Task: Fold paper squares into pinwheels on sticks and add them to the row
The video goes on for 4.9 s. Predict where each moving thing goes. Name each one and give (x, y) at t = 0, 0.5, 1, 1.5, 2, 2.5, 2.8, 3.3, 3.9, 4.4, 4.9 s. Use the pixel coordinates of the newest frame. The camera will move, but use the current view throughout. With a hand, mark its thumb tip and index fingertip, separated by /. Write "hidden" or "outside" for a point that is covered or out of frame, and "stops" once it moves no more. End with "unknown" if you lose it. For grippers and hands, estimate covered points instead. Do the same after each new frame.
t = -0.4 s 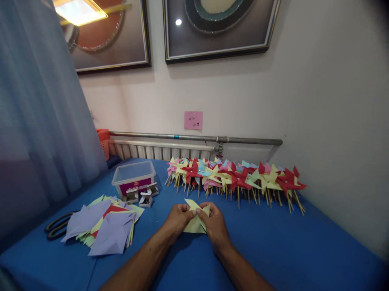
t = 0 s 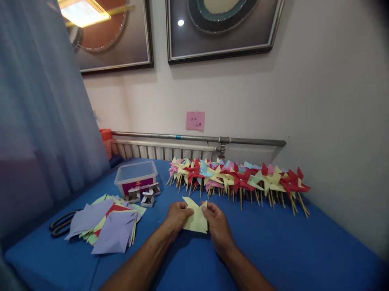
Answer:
yellow paper pinwheel: (196, 216) (192, 213) (196, 216) (196, 217) (196, 217) (196, 217) (195, 217) (196, 217) (188, 208) stops
left hand: (196, 210)/(190, 212) (192, 209)/(188, 210) (196, 212)/(189, 214) (198, 212)/(191, 214) (198, 212)/(190, 215) (196, 211)/(190, 214) (196, 211)/(191, 214) (197, 214)/(191, 215) (189, 205)/(184, 205) (193, 207)/(189, 208) (191, 207)/(186, 209)
right hand: (200, 205)/(201, 204) (195, 211)/(196, 201) (195, 210)/(199, 204) (194, 211)/(199, 205) (194, 213)/(198, 205) (195, 211)/(198, 205) (196, 211)/(200, 205) (195, 212)/(199, 205) (191, 218)/(187, 215) (194, 208)/(196, 216) (191, 212)/(191, 216)

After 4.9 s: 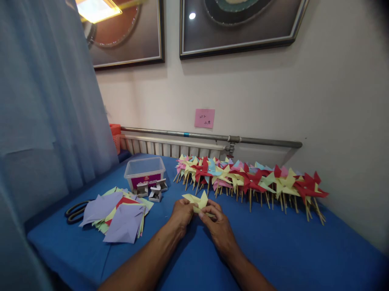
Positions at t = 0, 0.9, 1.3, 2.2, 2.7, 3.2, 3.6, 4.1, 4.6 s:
yellow paper pinwheel: (198, 203) (199, 204) (200, 204) (204, 210) (204, 210) (205, 209) (205, 209) (214, 204) (210, 207)
left hand: (199, 205)/(194, 206) (201, 206)/(195, 207) (201, 206)/(196, 208) (207, 208)/(200, 210) (209, 209)/(201, 211) (207, 210)/(200, 211) (204, 210)/(198, 212) (150, 186)/(152, 188) (156, 195)/(156, 197)
right hand: (199, 210)/(199, 213) (204, 208)/(204, 215) (203, 210)/(202, 216) (202, 207)/(203, 204) (203, 206)/(203, 209) (203, 207)/(202, 207) (203, 208)/(202, 208) (213, 202)/(212, 202) (209, 205)/(208, 206)

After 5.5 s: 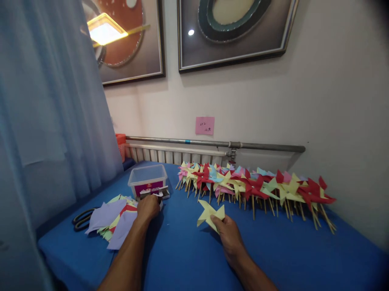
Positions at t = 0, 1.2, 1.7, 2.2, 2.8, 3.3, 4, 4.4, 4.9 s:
left hand: (156, 202)/(157, 205) (181, 220)/(182, 223) (180, 220)/(184, 222) (180, 219)/(186, 220) (190, 215)/(192, 217) (206, 219)/(202, 220) (203, 217)/(202, 221) stops

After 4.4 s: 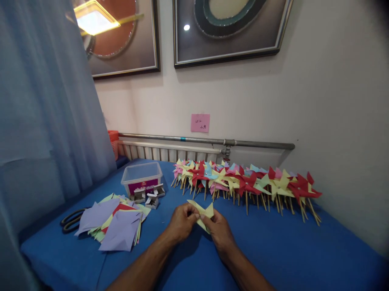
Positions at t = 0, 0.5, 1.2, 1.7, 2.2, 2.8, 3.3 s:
right hand: (199, 211)/(197, 207) (198, 212)/(197, 211) (198, 213)/(198, 214) (198, 212)/(199, 215) (199, 210)/(198, 210) (199, 211)/(200, 209) (197, 212)/(201, 213)

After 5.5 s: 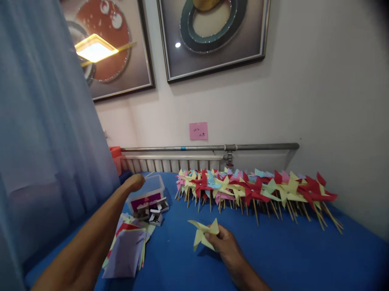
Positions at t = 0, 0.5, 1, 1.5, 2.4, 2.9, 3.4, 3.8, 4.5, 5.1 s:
yellow paper pinwheel: (204, 233) (217, 223) stops
thin wooden stick: (148, 175) (198, 215) (203, 225) (205, 228) (205, 229) (204, 229) (204, 229) (205, 229) (205, 229) hidden
left hand: (147, 176)/(144, 182) (198, 217)/(198, 222) (205, 226)/(204, 230) (207, 229)/(204, 233) (204, 229)/(205, 235) (203, 229)/(204, 235) (203, 229)/(205, 236) (203, 230)/(205, 235) (203, 230)/(205, 236) (206, 230)/(205, 238)
right hand: (203, 231)/(204, 229) (215, 221)/(216, 219) (214, 221)/(215, 220) stops

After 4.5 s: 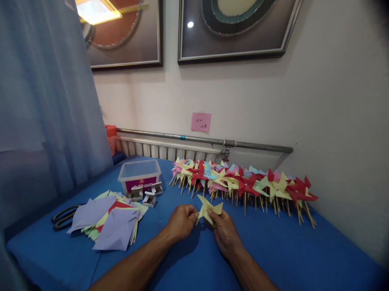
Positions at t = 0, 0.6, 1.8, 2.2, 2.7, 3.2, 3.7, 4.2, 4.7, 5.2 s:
yellow paper pinwheel: (208, 209) (208, 209) (208, 208) (208, 209) (209, 208) (209, 208) (211, 205) (193, 187) (199, 189) (194, 189)
thin wooden stick: (198, 213) hidden hidden hidden hidden hidden (200, 219) (193, 208) stops
left hand: (196, 214)/(197, 219) (199, 214)/(197, 221) (196, 214)/(197, 219) (197, 215)/(198, 221) (197, 215)/(199, 220) (198, 216)/(200, 221) (198, 221)/(197, 224) (195, 207)/(192, 210) (197, 208)/(194, 208) (188, 201)/(185, 206)
right hand: (206, 208)/(207, 206) (206, 208)/(208, 206) (206, 208)/(207, 206) (206, 207)/(207, 207) (207, 207)/(209, 205) (208, 206)/(209, 205) (211, 204)/(213, 202) (197, 215)/(197, 221) (197, 218)/(197, 223) (196, 219)/(195, 224)

